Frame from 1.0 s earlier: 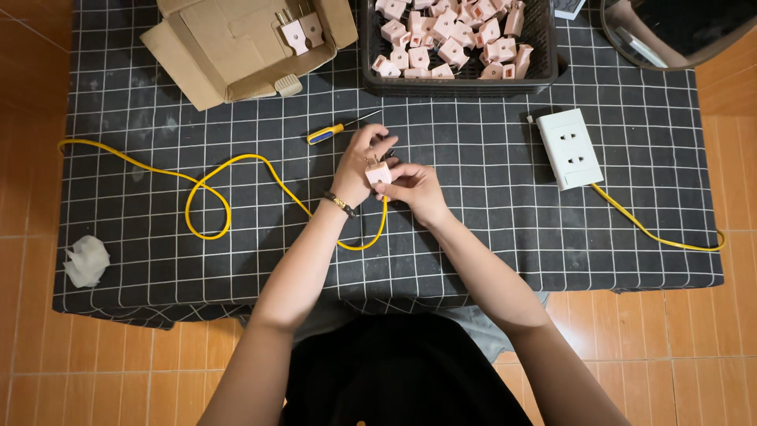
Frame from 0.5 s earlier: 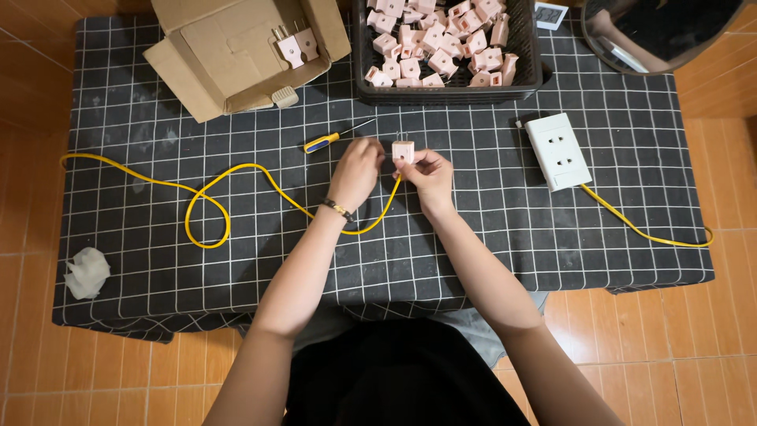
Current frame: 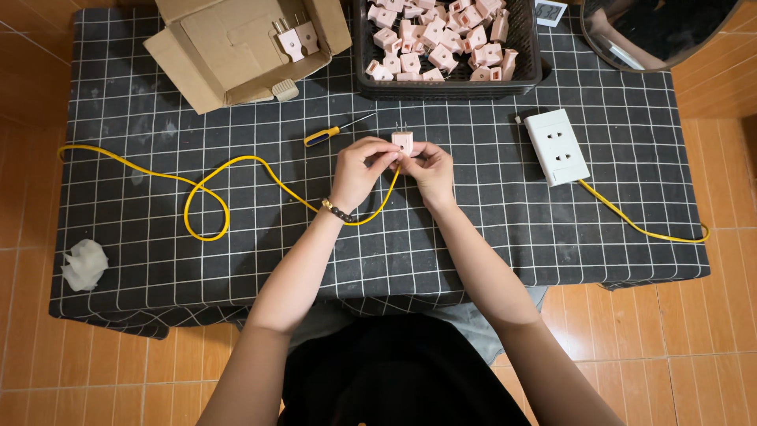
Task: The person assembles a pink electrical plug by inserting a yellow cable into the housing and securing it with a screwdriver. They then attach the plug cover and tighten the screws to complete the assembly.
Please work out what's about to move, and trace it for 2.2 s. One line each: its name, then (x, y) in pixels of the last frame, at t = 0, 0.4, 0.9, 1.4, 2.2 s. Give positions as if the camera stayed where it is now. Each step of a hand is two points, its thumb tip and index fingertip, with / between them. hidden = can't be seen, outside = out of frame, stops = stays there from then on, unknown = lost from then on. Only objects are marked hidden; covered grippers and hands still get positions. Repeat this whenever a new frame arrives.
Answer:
pink electrical plug: (402, 142) (397, 146) (395, 148) (431, 124) (435, 124)
yellow-handled screwdriver: (332, 131) (332, 131) (332, 131) (346, 123) (384, 148)
left hand: (399, 150)/(401, 144) (400, 145)/(391, 128) (401, 142)/(399, 130) (339, 126)/(346, 116) (384, 153)/(384, 145)
right hand: (391, 150)/(398, 144) (385, 154)/(394, 145) (383, 156)/(391, 141) (423, 130)/(425, 122) (424, 132)/(432, 131)

